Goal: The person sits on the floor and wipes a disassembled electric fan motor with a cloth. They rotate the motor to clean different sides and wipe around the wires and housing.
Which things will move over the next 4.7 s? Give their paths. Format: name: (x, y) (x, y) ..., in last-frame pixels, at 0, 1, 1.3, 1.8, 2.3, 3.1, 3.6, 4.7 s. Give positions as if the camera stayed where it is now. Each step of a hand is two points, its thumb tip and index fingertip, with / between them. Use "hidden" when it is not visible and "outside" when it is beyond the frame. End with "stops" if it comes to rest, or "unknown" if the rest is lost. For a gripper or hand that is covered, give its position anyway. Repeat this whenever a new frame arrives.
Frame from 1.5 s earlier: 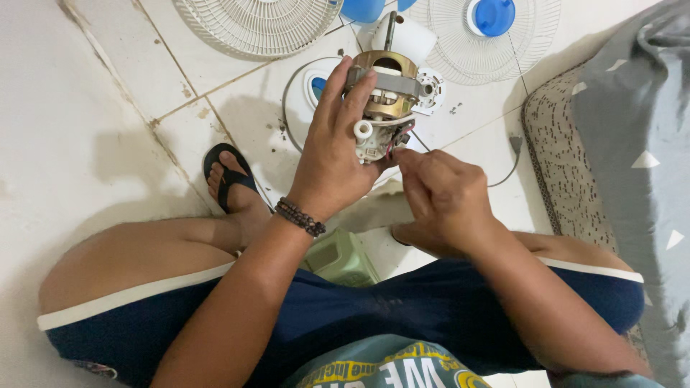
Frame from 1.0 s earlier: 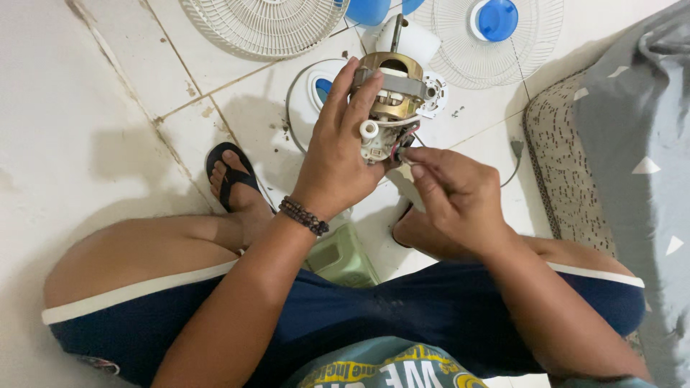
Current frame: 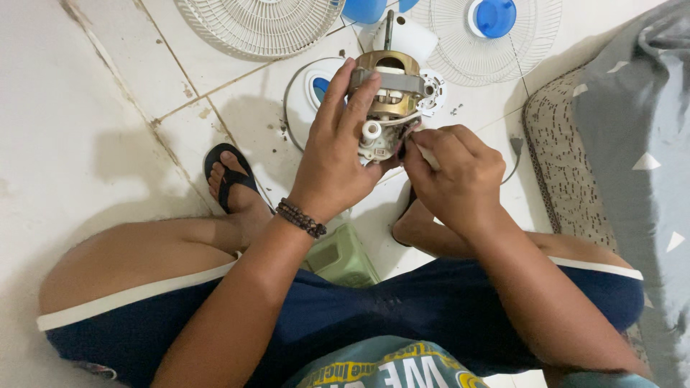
stained beige cloth: (427, 157) (422, 182) (406, 180) (431, 152) (398, 162) (427, 144) (449, 129) (425, 162)
left hand: (396, 156)/(378, 73) (397, 155)/(379, 72) (396, 163)/(379, 74) (397, 168)/(378, 76) (396, 165)/(379, 75) (395, 162)/(380, 79) (394, 163)/(380, 81) (407, 174)/(375, 79)
right hand: (412, 143)/(416, 137) (436, 149)/(432, 142) (425, 140)/(423, 127) (446, 134)/(437, 128) (406, 166)/(386, 147) (443, 124)/(419, 119) (468, 92)/(474, 83) (429, 146)/(426, 142)

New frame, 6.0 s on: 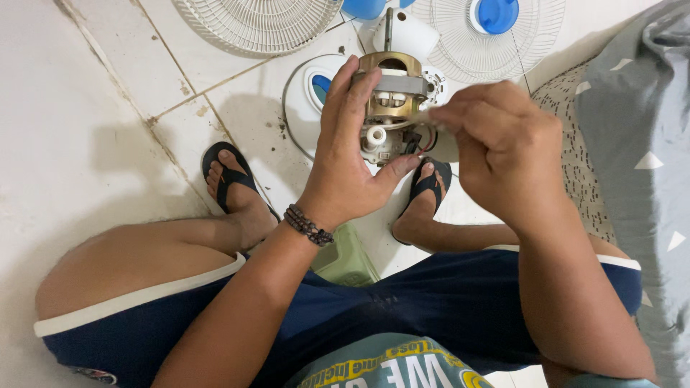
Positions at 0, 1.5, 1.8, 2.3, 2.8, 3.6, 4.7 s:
brass-colored fan motor: (390, 99) (385, 101) (384, 99) (382, 100) (375, 100) (381, 98) (399, 90)
stained beige cloth: (442, 142) (438, 155) (429, 153) (436, 154) (432, 148) (399, 155) (434, 166)
left hand: (419, 159)/(374, 74) (416, 156)/(364, 71) (408, 150)/(365, 73) (408, 149)/(364, 71) (399, 150)/(354, 69) (412, 153)/(358, 64) (438, 195)/(431, 149)
right hand: (459, 118)/(436, 109) (451, 144)/(447, 137) (432, 134)/(427, 120) (439, 135)/(440, 127) (425, 135)/(428, 131) (396, 134)/(394, 130) (448, 165)/(453, 156)

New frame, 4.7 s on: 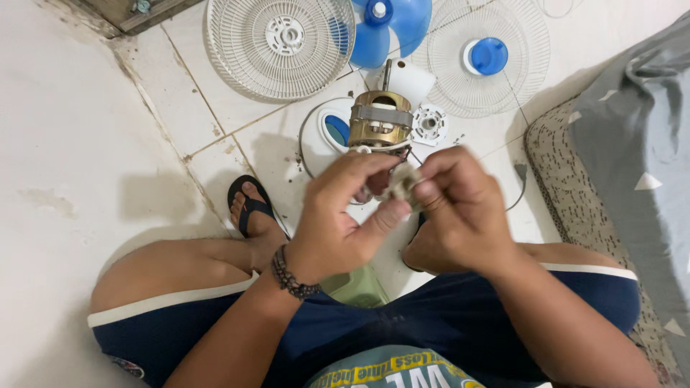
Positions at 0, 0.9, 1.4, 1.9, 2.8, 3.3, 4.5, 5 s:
stained beige cloth: (403, 185) (378, 205) (355, 185) (333, 192) (343, 148) (353, 149) (349, 148) (321, 151)
left hand: (403, 208)/(397, 170) (377, 178)/(364, 183) (358, 215)/(360, 162) (309, 185)/(338, 161) (353, 144)/(352, 133) (367, 159)/(364, 137) (363, 152)/(358, 132) (336, 145)/(331, 120)
right hand: (419, 186)/(422, 178) (378, 220)/(376, 195) (375, 216)/(370, 215) (417, 159)/(418, 144) (397, 172)/(399, 157) stops

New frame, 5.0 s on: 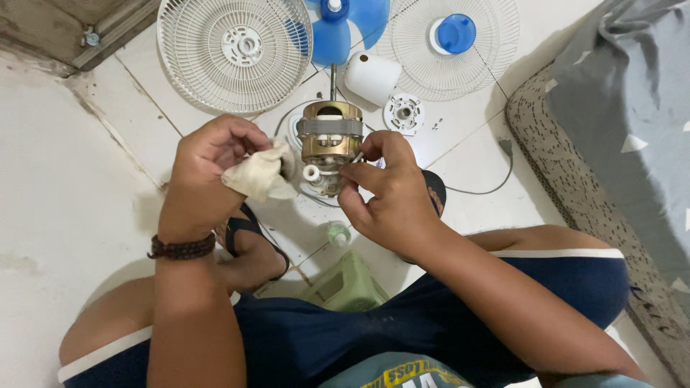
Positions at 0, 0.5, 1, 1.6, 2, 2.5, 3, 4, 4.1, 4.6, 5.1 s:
brass-colored fan motor: (331, 140) (330, 142) (332, 141) (330, 141) (330, 139) (330, 141) (331, 142) (317, 140) stops
stained beige cloth: (261, 175) (301, 181) (307, 172) (301, 179) (271, 173) (309, 178) (293, 175) (243, 163) (247, 171) (270, 197) (283, 243)
left hand: (276, 166)/(266, 142) (314, 172)/(307, 159) (316, 165)/(306, 152) (306, 153)/(304, 151) (263, 165)/(254, 162) (315, 161)/(304, 161) (300, 174)/(292, 164) (204, 158)/(208, 145) (232, 161)/(216, 159) (260, 216)/(256, 208) (254, 228)/(274, 224)
right hand: (346, 185)/(344, 169) (345, 188)/(343, 172) (348, 188)/(344, 173) (342, 188)/(342, 172) (346, 188)/(343, 170) (344, 190)/(341, 172) (345, 189)/(345, 173) (352, 173)/(350, 148) (350, 172)/(348, 145) (291, 253)/(287, 202) (292, 265)/(296, 259)

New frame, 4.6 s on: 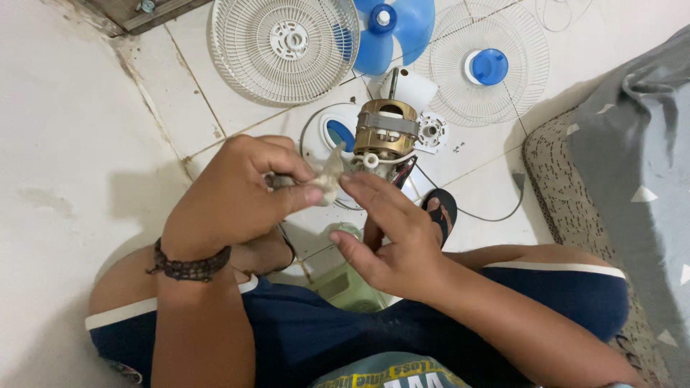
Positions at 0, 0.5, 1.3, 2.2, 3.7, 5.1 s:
stained beige cloth: (327, 181) (331, 227) (458, 195) (417, 166) (393, 169) (435, 172)
left hand: (316, 197)/(311, 190) (304, 209)/(323, 208) (394, 218)/(354, 124) (378, 161)/(351, 126) (380, 172)/(354, 127) (380, 168)/(352, 124)
right hand: (340, 237)/(347, 187) (339, 249)/(344, 243) (521, 158)/(487, 155) (420, 157)/(414, 149) (399, 180)/(388, 167) (456, 139)/(449, 132)

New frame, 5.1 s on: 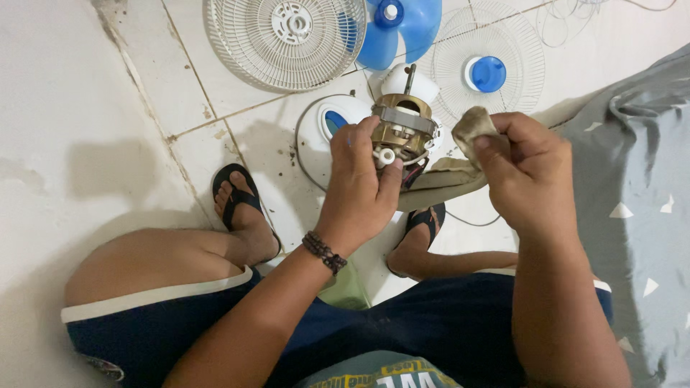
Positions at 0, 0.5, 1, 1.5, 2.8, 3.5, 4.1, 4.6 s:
stained beige cloth: (453, 172) (448, 175) (450, 182) (429, 180) (445, 162) (437, 179) (443, 177) (443, 196)
left hand: (397, 163)/(373, 116) (416, 146)/(413, 142) (314, 105)/(305, 97) (401, 196)/(367, 115) (407, 184)/(376, 129) (404, 182)/(377, 135) (406, 184)/(377, 132) (434, 198)/(412, 149)
right hand: (478, 141)/(472, 133) (461, 150)/(457, 143) (472, 143)/(466, 140) (433, 150)/(431, 137) (454, 119)/(462, 121) (436, 139)/(449, 139) (444, 142)/(460, 149) (454, 162)/(462, 161)

